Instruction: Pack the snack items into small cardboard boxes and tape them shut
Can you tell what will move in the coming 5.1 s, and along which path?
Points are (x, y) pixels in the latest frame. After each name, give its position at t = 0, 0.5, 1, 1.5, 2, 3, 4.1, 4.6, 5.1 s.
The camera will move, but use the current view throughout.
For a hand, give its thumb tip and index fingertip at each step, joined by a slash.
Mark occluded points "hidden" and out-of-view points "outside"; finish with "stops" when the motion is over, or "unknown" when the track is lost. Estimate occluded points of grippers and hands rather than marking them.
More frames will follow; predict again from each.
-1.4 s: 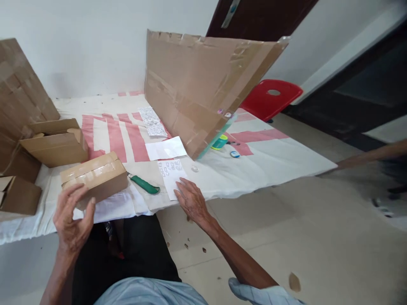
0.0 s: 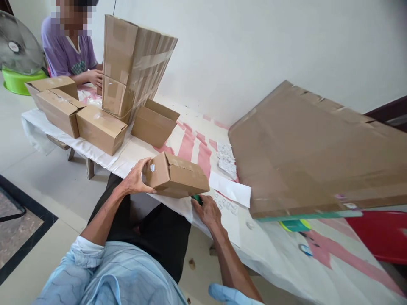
small taped cardboard box: (176, 176) (174, 177) (175, 183) (175, 183) (179, 181) (171, 175) (168, 178) stops
green utility knife: (197, 199) (197, 199) hidden hidden hidden (194, 195) (184, 174) (183, 170) (177, 168)
left hand: (156, 194)/(152, 159) (167, 202)/(167, 163) (178, 207)/(178, 166) (179, 208)/(178, 167) (177, 205)/(177, 168) (150, 187)/(147, 163) (138, 192)/(148, 166) stops
right hand: (193, 198)/(195, 200) (197, 171)/(189, 167) (179, 173)/(177, 177) (180, 173)/(177, 178) (188, 181)/(180, 178) (198, 186)/(196, 183) (184, 177)/(177, 175) (181, 173)/(175, 174) (175, 169)/(174, 175)

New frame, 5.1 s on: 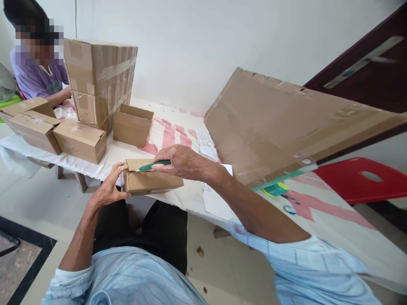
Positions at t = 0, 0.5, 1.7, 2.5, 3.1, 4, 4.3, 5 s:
small taped cardboard box: (153, 177) (147, 176) (144, 170) (146, 172) (150, 173) (160, 170) stops
green utility knife: (155, 165) hidden hidden (182, 186) stops
light blue snack packet: hidden hidden (147, 173) (142, 174) (153, 165) (164, 129) (161, 131) (165, 114)
left hand: (129, 194)/(131, 167) (123, 191)/(124, 161) (126, 181)/(125, 151) (128, 187)/(123, 150) (132, 184)/(126, 148) (147, 126)/(142, 127) (151, 135)/(143, 130) (149, 120)/(143, 113)

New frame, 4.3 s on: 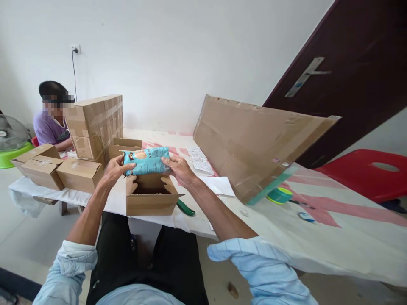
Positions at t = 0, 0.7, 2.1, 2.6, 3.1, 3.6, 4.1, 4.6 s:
small taped cardboard box: (151, 195) (151, 195) (156, 188) (159, 195) (159, 196) (149, 157) (131, 143) (131, 148)
green utility knife: (185, 208) (185, 208) (185, 208) (185, 208) (185, 208) (185, 208) (185, 208) (178, 201)
light blue snack packet: (146, 161) (146, 147) (131, 163) (136, 149) (140, 140) (153, 136) stops
open cardboard box: (125, 146) (125, 146) (125, 146) (134, 138) (138, 131) stops
left hand: (137, 165)/(133, 161) (135, 154)/(131, 148) (129, 174)/(125, 173) (137, 159)/(132, 157) (141, 149)/(138, 146) (125, 171)/(123, 170) (149, 168)/(145, 162) (136, 171)/(133, 166)
right hand: (160, 158)/(159, 161) (161, 148)/(162, 148) (168, 175)/(169, 181) (174, 176)/(171, 182) (177, 176)/(175, 185) (165, 146)/(171, 152) (164, 163)/(163, 163) (176, 201)/(173, 195)

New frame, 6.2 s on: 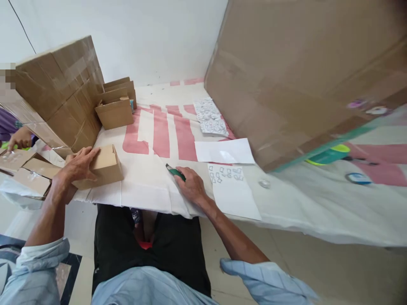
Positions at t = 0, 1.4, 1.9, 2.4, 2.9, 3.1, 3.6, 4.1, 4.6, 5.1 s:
small taped cardboard box: (97, 167) (141, 192) (140, 198) (134, 208) (134, 206) (135, 207) (136, 208) (136, 206) (132, 201) (128, 199)
green utility knife: (177, 174) (189, 198) (189, 198) (189, 197) (165, 168) (144, 193) (132, 196) (150, 186) (176, 181) hidden
left hand: (96, 176)/(102, 151) (133, 223)/(112, 172) (136, 228)/(117, 181) (121, 226)/(109, 198) (120, 225)/(113, 203) (121, 226)/(115, 199) (120, 227)/(114, 199) (120, 226)/(113, 197) (112, 221)/(104, 182) (112, 217)/(103, 176)
right hand: (176, 175)/(173, 170) (178, 173)/(176, 168) (180, 177)/(177, 171) (181, 186)/(180, 182) (172, 172)/(174, 175) (144, 192)/(152, 193) (133, 193)/(140, 192) (148, 187)/(161, 182) (178, 179)/(180, 178) (145, 193)/(145, 185)

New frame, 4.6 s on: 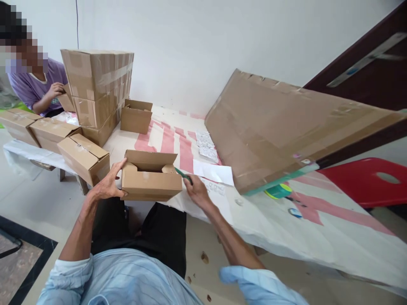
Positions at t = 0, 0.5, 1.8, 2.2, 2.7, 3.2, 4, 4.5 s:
small taped cardboard box: (151, 178) (149, 175) (152, 174) (152, 175) (156, 176) (160, 176) stops
green utility knife: (184, 175) hidden (177, 184) stops
yellow snack box: hidden hidden (148, 179) (148, 173) (167, 147) (160, 135) (148, 131) (164, 96)
left hand: (125, 194)/(127, 159) (126, 190)/(126, 154) (128, 188)/(126, 153) (129, 188)/(128, 153) (132, 182)/(130, 148) (144, 145)/(138, 126) (142, 140)/(134, 138) (148, 113)/(140, 100)
right hand: (187, 173)/(186, 176) (164, 174)/(163, 169) unknown

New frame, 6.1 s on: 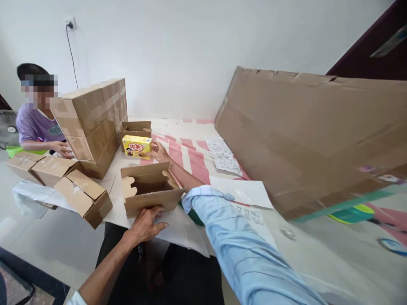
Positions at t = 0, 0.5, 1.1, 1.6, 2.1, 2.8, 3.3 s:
small taped cardboard box: (151, 190) (157, 160) (140, 163) (132, 145) (137, 138) stops
small taped cardboard box: (83, 197) (83, 197) (83, 197) (83, 197) (83, 197) (84, 192) (101, 192)
green utility knife: (194, 216) (194, 216) (194, 216) (184, 202) (184, 207) (191, 208) (183, 202)
left hand: (165, 226)/(165, 211) (151, 183)/(150, 180) (151, 179)/(149, 182) (141, 160)/(139, 163) (156, 155)/(151, 150) (88, 213)/(100, 182) (115, 206)/(126, 180)

